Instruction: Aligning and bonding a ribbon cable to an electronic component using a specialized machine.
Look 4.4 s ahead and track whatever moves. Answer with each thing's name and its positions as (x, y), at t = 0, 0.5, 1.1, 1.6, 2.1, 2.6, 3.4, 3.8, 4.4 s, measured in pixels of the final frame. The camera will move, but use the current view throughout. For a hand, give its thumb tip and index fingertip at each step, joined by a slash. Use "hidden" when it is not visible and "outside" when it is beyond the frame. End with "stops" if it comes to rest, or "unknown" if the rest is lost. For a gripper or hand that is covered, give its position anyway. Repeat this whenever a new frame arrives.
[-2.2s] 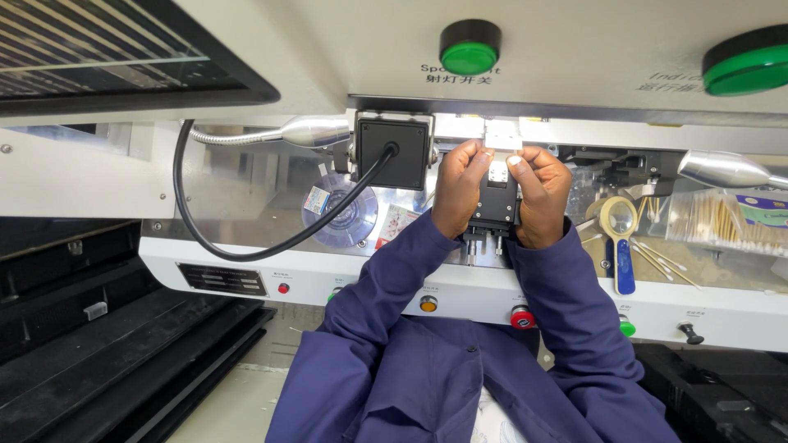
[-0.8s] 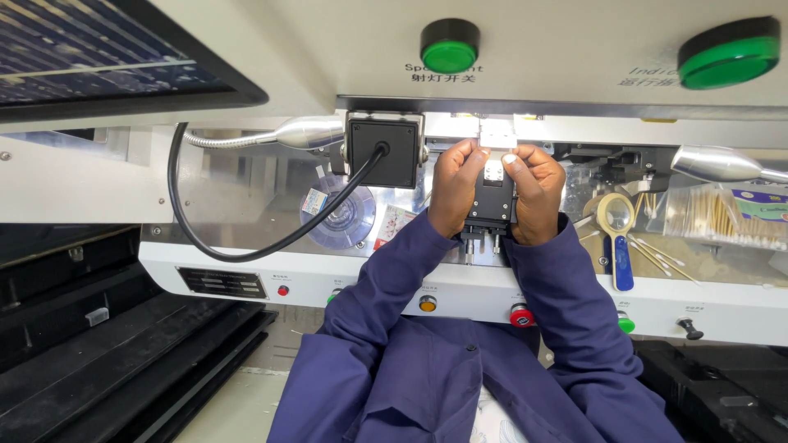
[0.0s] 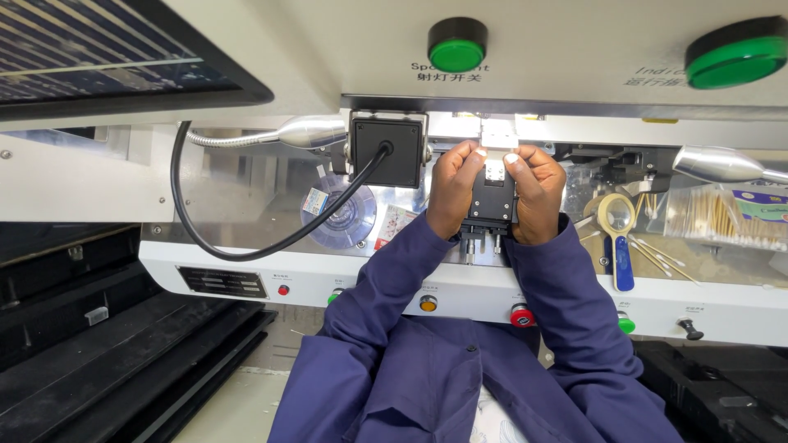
silver metal clamp with ribbon cable: (499, 137) (498, 138) (498, 137) (501, 137) (505, 189) (502, 220) stops
left hand: (482, 149)/(486, 171) (480, 152)/(484, 169) (480, 152)/(485, 169) (484, 149)/(477, 178) (484, 199)/(487, 221) (479, 225)/(483, 239) (494, 243)/(500, 230) (499, 237)/(500, 228) (501, 236)/(498, 228)
right hand: (505, 155)/(504, 158) (505, 155)/(503, 158) (506, 155)/(502, 158) (511, 157)/(511, 175) (515, 210)/(511, 221) (535, 221)/(528, 212) (523, 218)/(521, 215) (524, 215)/(521, 212) (526, 200)/(520, 201)

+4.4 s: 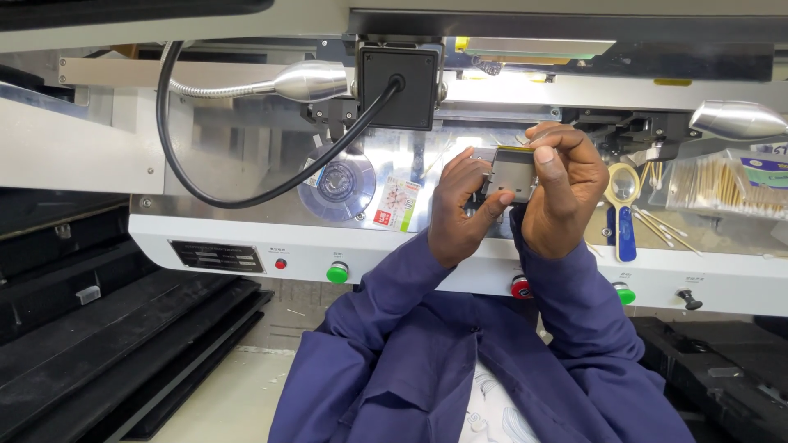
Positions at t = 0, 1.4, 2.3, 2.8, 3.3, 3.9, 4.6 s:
silver metal clamp with ribbon cable: (512, 176) (512, 174) (513, 171) (514, 121) (506, 99) stops
left hand: (513, 193)/(507, 187) (513, 193)/(510, 185) (514, 190)/(509, 184) (511, 141)/(519, 147) (497, 124)/(513, 119) (493, 121)/(510, 107) (495, 125)/(515, 109)
right hand: (541, 151)/(533, 155) (539, 147)/(535, 153) (541, 145)/(536, 151) (542, 148)/(527, 146) (520, 130)/(517, 122) (513, 125)/(511, 116) (515, 123)/(514, 112)

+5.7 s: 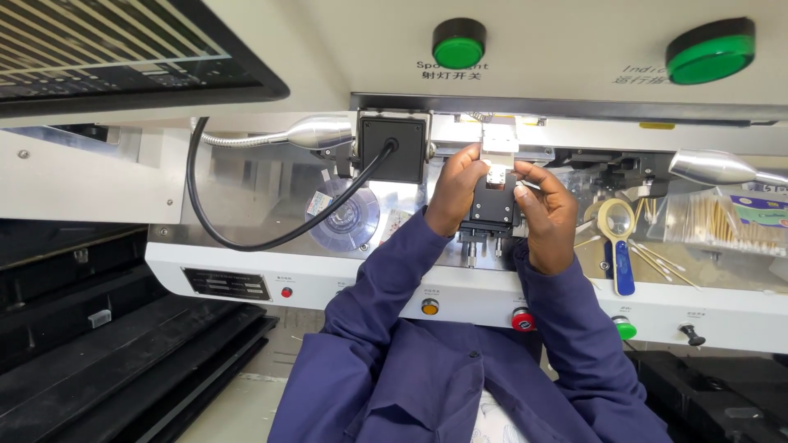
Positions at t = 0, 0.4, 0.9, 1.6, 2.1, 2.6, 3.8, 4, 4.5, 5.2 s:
left hand: (490, 164)/(508, 150) (490, 163)/(508, 149) (489, 166)/(506, 150) (489, 165)/(506, 147) (489, 165)/(506, 149) (488, 166)/(506, 150) (487, 165)/(504, 154) (488, 165)/(505, 155) (488, 165)/(504, 157) (488, 166)/(499, 164)
right hand: (518, 188)/(518, 164) (514, 188)/(515, 164) (512, 188)/(515, 167) (512, 188)/(513, 168) (511, 189)/(512, 170) (512, 189)/(512, 170) (515, 189)/(515, 171) (515, 189)/(515, 171) (517, 202)/(525, 174) (475, 272)/(469, 267)

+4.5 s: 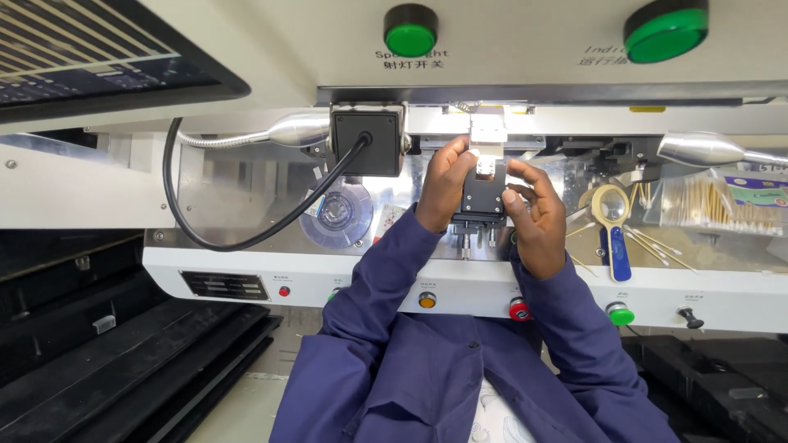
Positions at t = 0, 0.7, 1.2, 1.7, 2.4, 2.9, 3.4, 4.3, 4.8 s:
left hand: (475, 156)/(491, 147) (477, 157)/(488, 154) (476, 157)/(487, 153) (476, 156)/(488, 152) (475, 156)/(487, 152) (477, 156)/(489, 152) (475, 157)/(487, 150) (432, 307)/(427, 301) (434, 315)/(429, 309)
right hand: (505, 192)/(512, 164) (467, 264)/(462, 260) (472, 258)/(457, 259) (472, 257)/(456, 258) (472, 257)/(456, 258) (472, 256)/(455, 258) (473, 257)/(455, 258) (491, 330)/(480, 327) unknown

